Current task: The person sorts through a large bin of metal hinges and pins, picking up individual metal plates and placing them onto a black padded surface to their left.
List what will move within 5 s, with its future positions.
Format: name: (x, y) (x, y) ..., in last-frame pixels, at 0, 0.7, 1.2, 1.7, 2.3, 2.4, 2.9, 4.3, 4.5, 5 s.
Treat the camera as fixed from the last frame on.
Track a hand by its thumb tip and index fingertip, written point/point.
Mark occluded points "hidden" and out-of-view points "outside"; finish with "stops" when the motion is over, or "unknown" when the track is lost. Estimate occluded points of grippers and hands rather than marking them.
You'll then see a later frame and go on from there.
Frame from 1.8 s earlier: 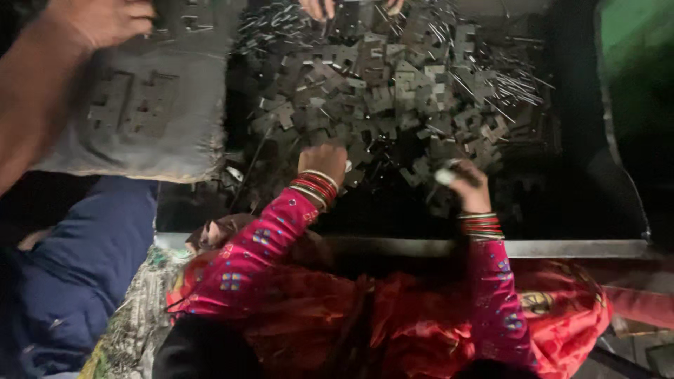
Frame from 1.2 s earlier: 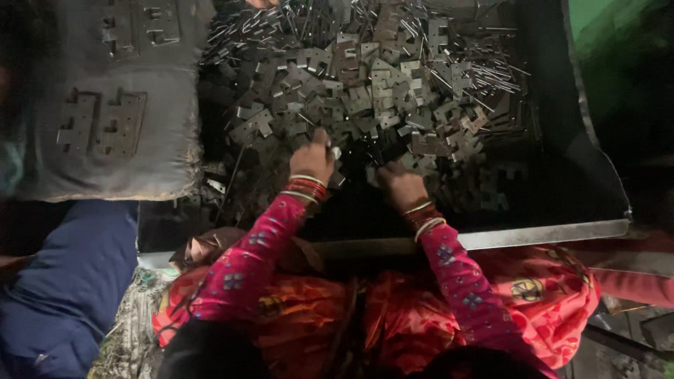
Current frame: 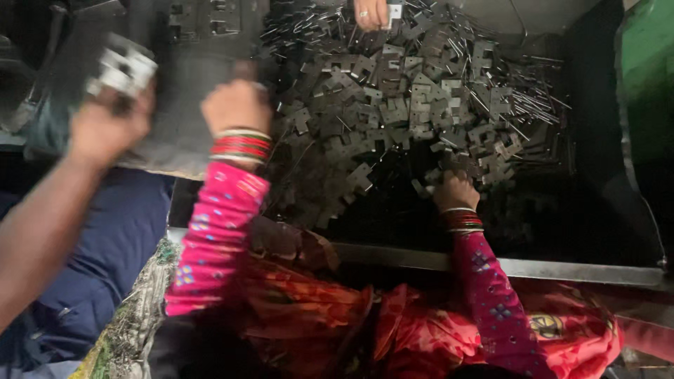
metal hinge plate: (242, 84) (177, 93) (177, 93) (177, 93) (177, 93) (177, 93) (177, 93) (177, 93) (177, 93) hidden
metal hinge plate: hidden hidden (380, 156) (363, 80) (394, 160) (380, 145) (127, 83) (126, 99) (126, 99) hidden
metal hinge plate: (455, 171) (468, 183) (418, 175) (457, 172) hidden hidden hidden hidden hidden hidden
metal hinge plate: hidden hidden hidden hidden hidden hidden hidden (367, 148) (362, 133) (367, 137)
metal hinge plate: hidden hidden hidden hidden hidden hidden hidden (406, 171) (401, 177) (475, 184)
left hand: (257, 105)/(252, 101) (355, 168)/(350, 168) (371, 152)/(374, 143) (345, 92)/(351, 75) (383, 182)/(380, 161) (369, 166)/(365, 142) (120, 91)/(106, 88) (371, 168)/(363, 137) (374, 139)/(372, 124) (361, 127)/(364, 130)
right hand: (439, 184)/(446, 179) (474, 184)/(472, 170) (401, 175)/(413, 174) (467, 155)/(460, 155) (403, 187)/(409, 181) (418, 187)/(426, 186) (426, 200)/(437, 189) (402, 186)/(402, 174) (391, 191)/(395, 178) (474, 173)/(465, 174)

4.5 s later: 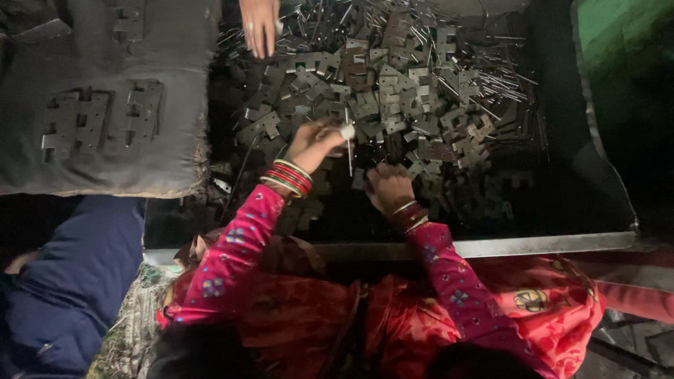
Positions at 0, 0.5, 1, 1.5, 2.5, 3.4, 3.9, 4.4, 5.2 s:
metal hinge plate: (335, 135) (341, 138) (329, 127) (125, 119) (133, 111) hidden hidden hidden hidden
metal hinge plate: (379, 174) (450, 174) hidden hidden hidden hidden hidden hidden hidden
metal hinge plate: hidden hidden hidden hidden hidden (378, 186) (177, 92) (132, 108) hidden
left hand: (346, 139)/(344, 125) (333, 128)/(337, 132) (321, 152)/(314, 154) (175, 94)/(142, 75) (332, 175)/(327, 168) (374, 197)/(375, 171) (174, 110)/(167, 110) (298, 139)/(290, 140) (326, 142)/(320, 140)
right hand: (371, 189)/(373, 176) (448, 164)/(441, 165) (379, 186)/(384, 172) (387, 195)/(397, 173) (355, 180)/(368, 177) (405, 179)/(391, 181) (413, 170)/(433, 152) (416, 161)/(425, 153) (363, 188)/(366, 178)

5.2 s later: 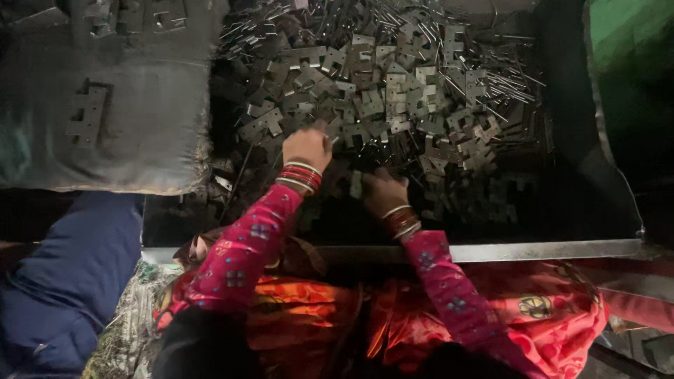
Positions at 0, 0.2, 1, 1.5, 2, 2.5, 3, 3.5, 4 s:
metal hinge plate: (321, 128) (340, 126) (314, 127) (132, 103) hidden hidden hidden hidden hidden
metal hinge plate: hidden hidden hidden hidden hidden (346, 155) (334, 101) (362, 166) (130, 104)
metal hinge plate: hidden hidden hidden (429, 142) (482, 145) (396, 158) (450, 162) hidden hidden
left hand: (327, 140)/(321, 139) (331, 122)/(328, 114) (322, 155)/(318, 148) (152, 100)/(123, 80) (331, 181)/(327, 182) (358, 171)/(350, 158) (327, 106)/(331, 98) (367, 174)/(363, 154) (136, 102)/(124, 97)
right hand: (364, 187)/(367, 178) (379, 177)/(383, 171) (401, 170)/(415, 153) (420, 162)/(432, 156) (469, 171)/(481, 146) (387, 159)/(392, 149) (458, 147)/(447, 147) (400, 175)/(397, 172) (427, 167)/(444, 150)

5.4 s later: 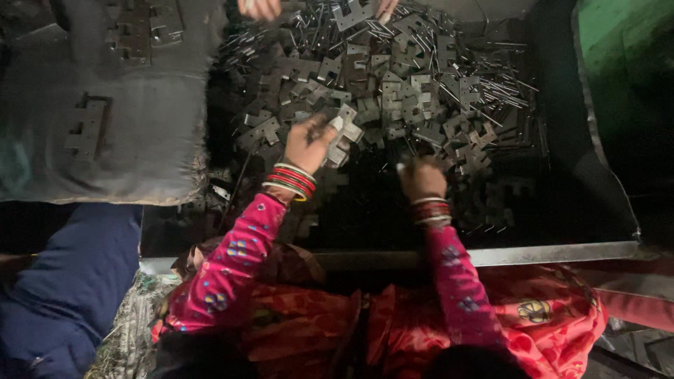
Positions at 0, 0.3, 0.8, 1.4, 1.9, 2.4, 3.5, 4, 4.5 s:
metal hinge plate: (340, 135) (346, 135) (363, 171) (122, 116) hidden hidden hidden hidden hidden
metal hinge plate: hidden hidden hidden hidden hidden (344, 148) (359, 168) (124, 118) (137, 122)
metal hinge plate: hidden hidden hidden hidden hidden hidden hidden (450, 184) (474, 191)
left hand: (333, 128)/(334, 116) (345, 131)/(345, 122) (350, 165)/(348, 159) (110, 111)/(103, 115) (345, 182)/(340, 173) (331, 130)/(346, 134) (347, 175)/(347, 159) (142, 126)/(121, 108) (315, 165)/(313, 165)
right hand: (401, 167)/(412, 165) (468, 161)/(459, 163) (391, 189)/(390, 176) (434, 229)/(438, 204) (436, 226)/(427, 202) (451, 188)/(459, 175) (386, 197)/(391, 177) (435, 211)/(444, 197) (502, 180)/(482, 172)

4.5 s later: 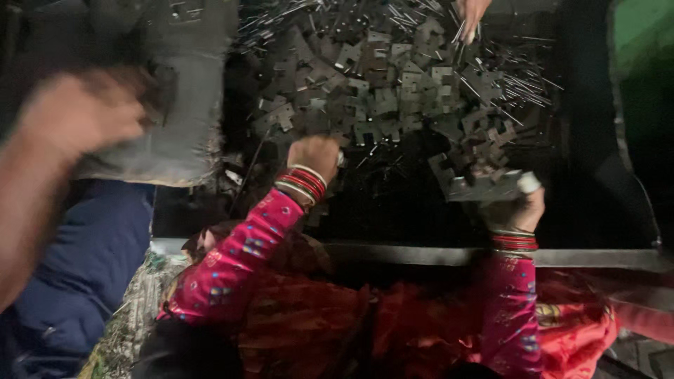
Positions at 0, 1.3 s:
metal hinge plate: (490, 187) (435, 188)
left hand: (330, 151)/(328, 151) (408, 191)/(394, 162)
right hand: (520, 178)/(500, 169) (436, 183)/(418, 179)

